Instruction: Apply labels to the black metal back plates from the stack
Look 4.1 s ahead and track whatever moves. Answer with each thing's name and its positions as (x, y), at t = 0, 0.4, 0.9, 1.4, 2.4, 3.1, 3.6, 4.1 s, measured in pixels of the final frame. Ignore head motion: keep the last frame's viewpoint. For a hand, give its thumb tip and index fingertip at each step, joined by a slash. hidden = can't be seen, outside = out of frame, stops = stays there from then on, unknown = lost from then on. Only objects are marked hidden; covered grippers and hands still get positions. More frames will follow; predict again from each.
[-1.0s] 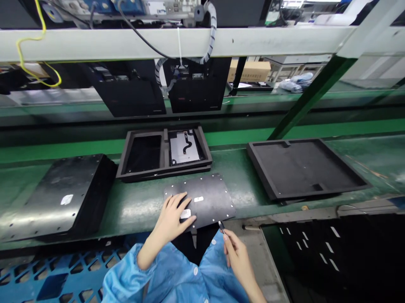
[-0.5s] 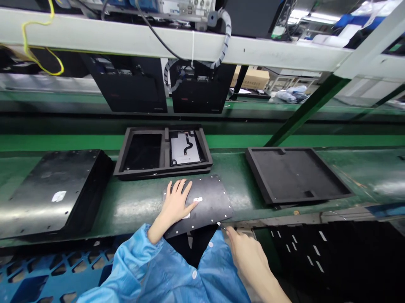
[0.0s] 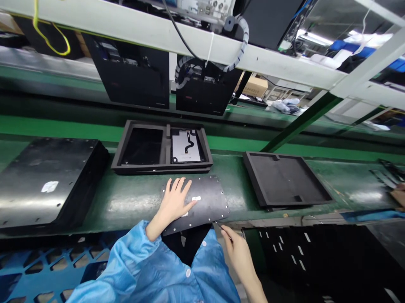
black hinged metal fixture with white label: (196, 203) (196, 203) (196, 203) (197, 203) (194, 201) (190, 203) stops
tablet screen panel with flex cable: hidden hidden hidden hidden (196, 202) (192, 190) (240, 171) hidden
thin black tweezers: (220, 226) (223, 227) (221, 225) (223, 224) hidden hidden (258, 149) hidden
left hand: (196, 200)/(191, 182) (195, 200)/(191, 182) (195, 201)/(191, 182) (200, 210)/(197, 187) (202, 176)/(203, 173) (202, 167)/(205, 167) (201, 163)/(203, 164) (207, 178)/(206, 178)
right hand: (225, 232)/(220, 229) (224, 232)/(221, 227) (221, 230)/(219, 226) (226, 229)/(221, 225) (214, 221)/(212, 214) (210, 201)/(196, 199) (243, 171)/(246, 172) unknown

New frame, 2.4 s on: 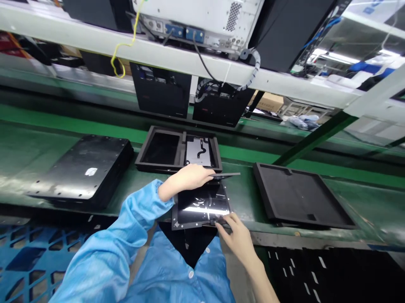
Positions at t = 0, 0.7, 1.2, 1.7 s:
tablet screen panel with flex cable: (202, 204) (200, 191) (245, 175) hidden
left hand: (211, 178)/(212, 176) (211, 169)/(213, 171) (210, 166)/(212, 168) (215, 181)/(214, 181)
right hand: (219, 224)/(217, 218) (216, 203)/(203, 200) (248, 175)/(251, 177) unknown

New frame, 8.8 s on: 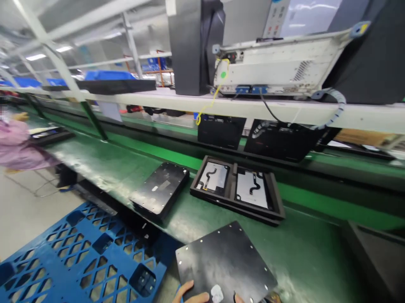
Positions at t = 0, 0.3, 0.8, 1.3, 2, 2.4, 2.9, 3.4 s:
black hinged metal fixture with white label: (224, 254) (261, 277) (257, 261) (266, 262) (257, 270) (262, 274) stops
thin black tweezers: (230, 271) (250, 293) outside outside outside outside outside outside

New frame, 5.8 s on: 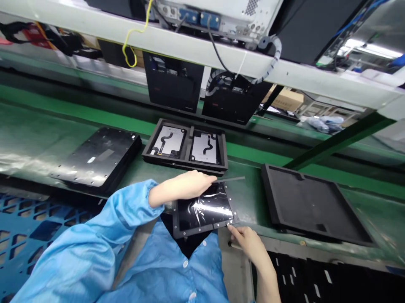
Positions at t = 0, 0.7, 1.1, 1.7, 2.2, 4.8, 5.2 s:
black hinged metal fixture with white label: (204, 205) (192, 200) (194, 198) (193, 199) (195, 200) (190, 195) (196, 197)
tablet screen panel with flex cable: (204, 208) (204, 208) (204, 191) (203, 203) stops
thin black tweezers: hidden (236, 205) (230, 206) (221, 207) hidden hidden (237, 206)
left hand: (209, 187)/(214, 185) (206, 166)/(210, 170) (205, 164)/(209, 167) (205, 165)/(207, 169) (205, 165)/(209, 168) stops
right hand: (229, 225)/(235, 243) (212, 219)/(207, 206) (217, 201)/(211, 195) (214, 219)/(212, 211) (216, 219)/(214, 211) (213, 216)/(204, 199) (212, 221)/(207, 203)

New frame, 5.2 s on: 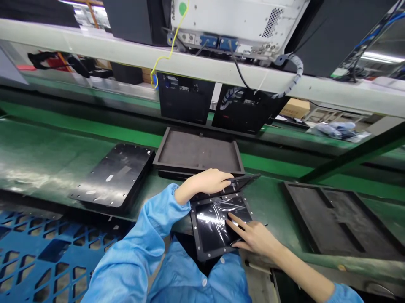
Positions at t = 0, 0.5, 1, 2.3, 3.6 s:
black hinged metal fixture with white label: (221, 219) (221, 218) (223, 219) (222, 214) (234, 225)
tablet screen panel with flex cable: (221, 223) (223, 217) (268, 170) (230, 150) (222, 155)
thin black tweezers: (263, 226) (270, 210) (320, 186) (214, 138) hidden
left hand: (230, 182)/(234, 184) (230, 182)/(234, 183) (231, 182)/(234, 183) (234, 191)/(236, 191) (214, 258)/(221, 247)
right hand: (236, 243)/(228, 222) (246, 222)/(233, 216) (291, 180)/(294, 184) (220, 140)/(220, 134) (255, 212)/(248, 197)

